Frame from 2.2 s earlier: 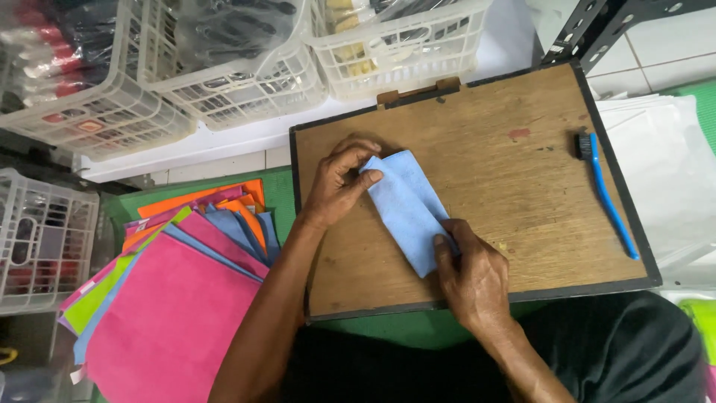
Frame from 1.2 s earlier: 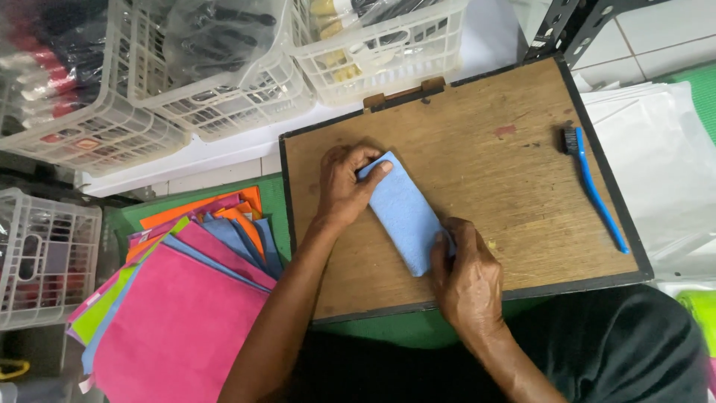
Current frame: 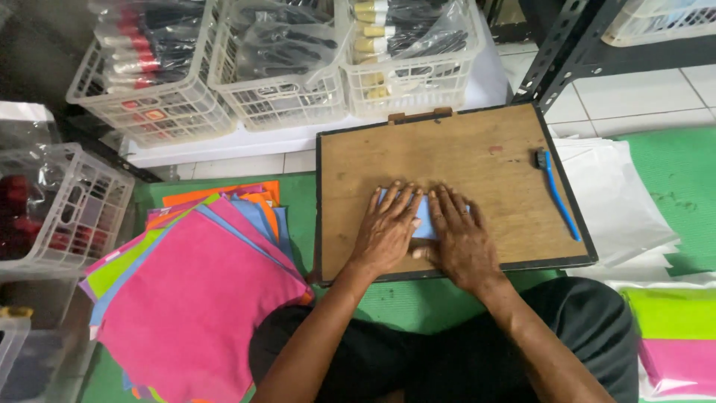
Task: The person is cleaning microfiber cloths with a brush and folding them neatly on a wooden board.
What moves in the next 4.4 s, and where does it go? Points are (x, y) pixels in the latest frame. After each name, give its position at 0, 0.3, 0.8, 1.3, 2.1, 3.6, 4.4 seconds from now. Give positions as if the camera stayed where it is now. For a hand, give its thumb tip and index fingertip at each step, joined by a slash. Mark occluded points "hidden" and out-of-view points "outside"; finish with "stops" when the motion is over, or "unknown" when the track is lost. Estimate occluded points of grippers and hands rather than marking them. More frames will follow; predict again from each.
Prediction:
light blue microfiber cloth: (424, 217) (427, 217) (485, 132) (471, 125) hidden (486, 122) (486, 122)
pink microfiber cloth: (192, 305) (192, 305) (192, 305) (192, 305) (218, 292) (188, 321) (406, 302)
left hand: (419, 221)/(420, 192) (408, 213)/(406, 188) (455, 128)/(448, 112) (455, 120)/(452, 106) (147, 310)/(130, 294) (93, 267)/(92, 264) (355, 280)/(342, 279)
right hand: (412, 246)/(428, 193) (445, 224)/(449, 194) (510, 129)/(520, 108) (467, 141)/(480, 102) (263, 268)/(254, 252) (313, 352)/(301, 316) (407, 356)/(434, 293)

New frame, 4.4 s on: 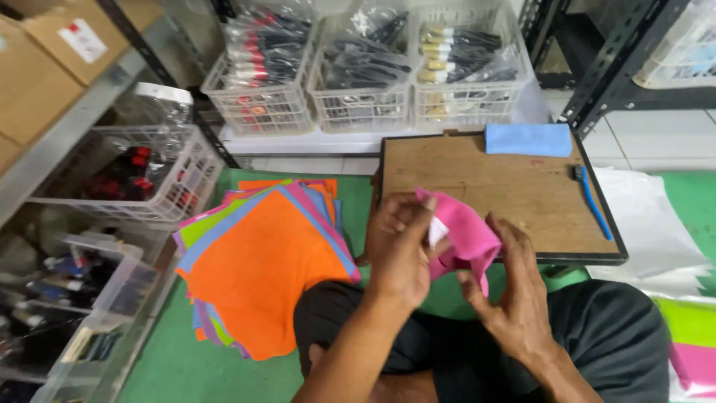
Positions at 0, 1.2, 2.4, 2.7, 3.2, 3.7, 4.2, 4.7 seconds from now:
pink microfiber cloth: (461, 237) (519, 295) (474, 215) (474, 221) (474, 221) (481, 222) (494, 237) (510, 231)
blue-handled brush: (592, 201) (592, 201) (574, 179) (583, 159) stops
left hand: (432, 202)/(420, 203) (387, 253)/(396, 244) (392, 197)/(403, 180) (430, 200)/(448, 187) (495, 182)/(495, 160) (404, 281)/(369, 264) (385, 277)/(385, 273) (393, 178)/(395, 173)
right hand: (461, 273)/(486, 226) (650, 215)/(639, 227) (581, 210)/(592, 198) (593, 216)/(600, 201) (554, 214)/(550, 201) (408, 188)/(396, 175) (564, 161)/(562, 160) (605, 174)/(603, 180)

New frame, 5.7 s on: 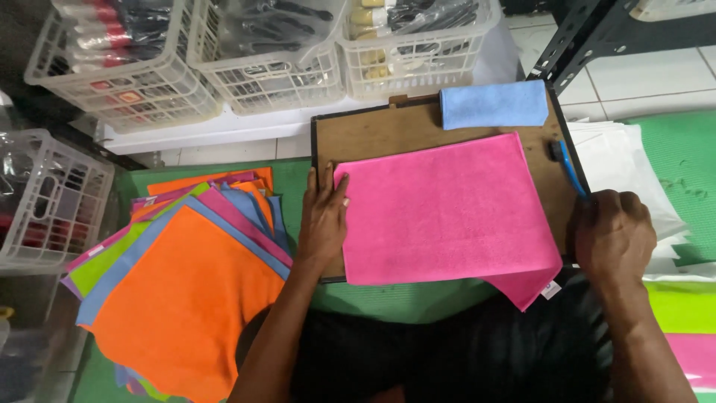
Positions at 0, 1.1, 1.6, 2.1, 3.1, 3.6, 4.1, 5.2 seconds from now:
pink microfiber cloth: (445, 213) (445, 213) (445, 213) (445, 213) (445, 213) (445, 213) (445, 213) (442, 198)
blue-handled brush: (577, 185) (363, 197) (474, 181) (529, 185) (537, 208) (512, 213) (511, 229) (532, 96)
left hand: (344, 200)/(346, 174) (345, 202)/(342, 169) (343, 205)/(344, 172) (345, 198)/(342, 171) (345, 195)/(339, 170) (344, 194)/(340, 170) (344, 195)/(339, 171) (329, 133)/(326, 133)
right hand: (594, 203)/(594, 206) (368, 210)/(364, 193) (474, 197)/(468, 208) (518, 200)/(517, 188) (536, 224)/(536, 211) (518, 233)/(516, 222) (525, 257)/(521, 260) (527, 122)/(536, 121)

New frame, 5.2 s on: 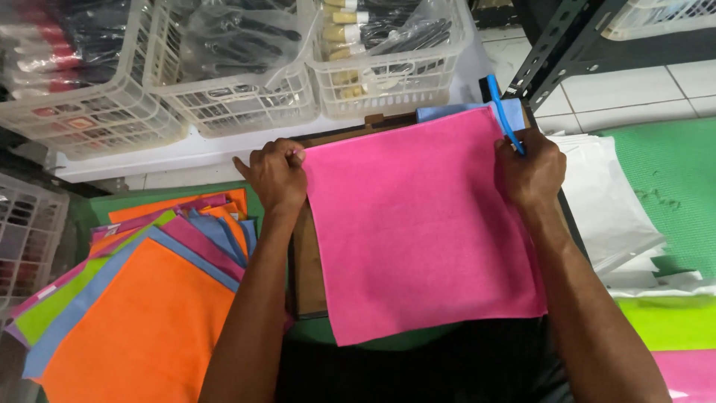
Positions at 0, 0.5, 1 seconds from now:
blue-handled brush: (506, 123) (392, 223) (399, 238)
left hand: (300, 156)/(297, 157) (351, 228)/(338, 195) (354, 224)/(338, 190)
right hand: (503, 142)/(511, 141) (424, 250)/(417, 234) (426, 266)/(416, 234)

